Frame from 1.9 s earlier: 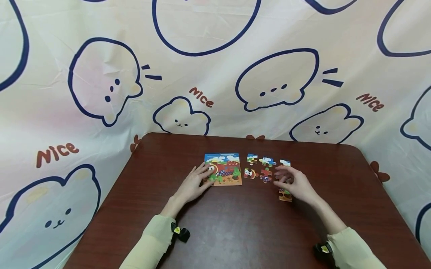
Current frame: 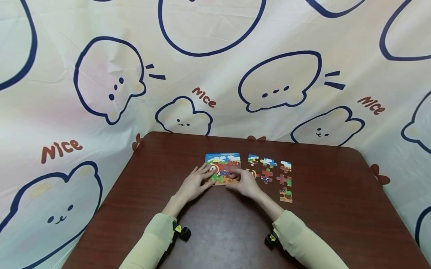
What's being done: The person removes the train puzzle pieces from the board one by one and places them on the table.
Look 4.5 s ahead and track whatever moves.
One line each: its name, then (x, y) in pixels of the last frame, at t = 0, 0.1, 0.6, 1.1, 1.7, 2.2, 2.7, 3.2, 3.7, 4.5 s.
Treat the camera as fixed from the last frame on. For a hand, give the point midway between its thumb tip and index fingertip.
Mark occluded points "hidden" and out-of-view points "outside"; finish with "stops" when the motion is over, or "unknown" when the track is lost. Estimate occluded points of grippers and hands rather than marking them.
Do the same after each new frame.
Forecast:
puzzle piece with green plant, sand and train wheels: (224, 179) (224, 179) (224, 180) (225, 182) (225, 180) (229, 179) (244, 182) (260, 189) (266, 192) (269, 194)
right hand: (222, 177) (222, 178) (222, 180) (219, 184) (223, 179) (227, 176) (242, 180) (256, 187) (263, 191) (266, 194)

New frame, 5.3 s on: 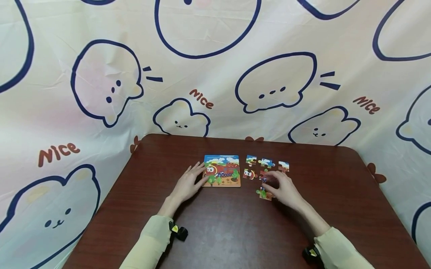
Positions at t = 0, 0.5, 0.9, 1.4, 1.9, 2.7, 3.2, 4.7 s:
right hand: (258, 180) (231, 173) (216, 175) (214, 175) (214, 171) (211, 174) stops

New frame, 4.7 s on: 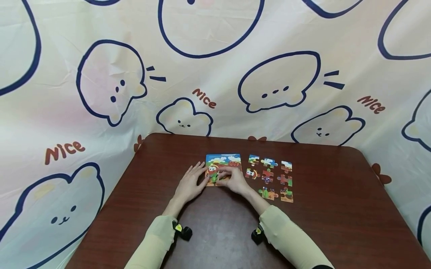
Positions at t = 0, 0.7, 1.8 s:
corner puzzle piece with green cactus on sand: (213, 179) (227, 179) (250, 191)
right hand: (211, 176) (225, 178) (247, 191)

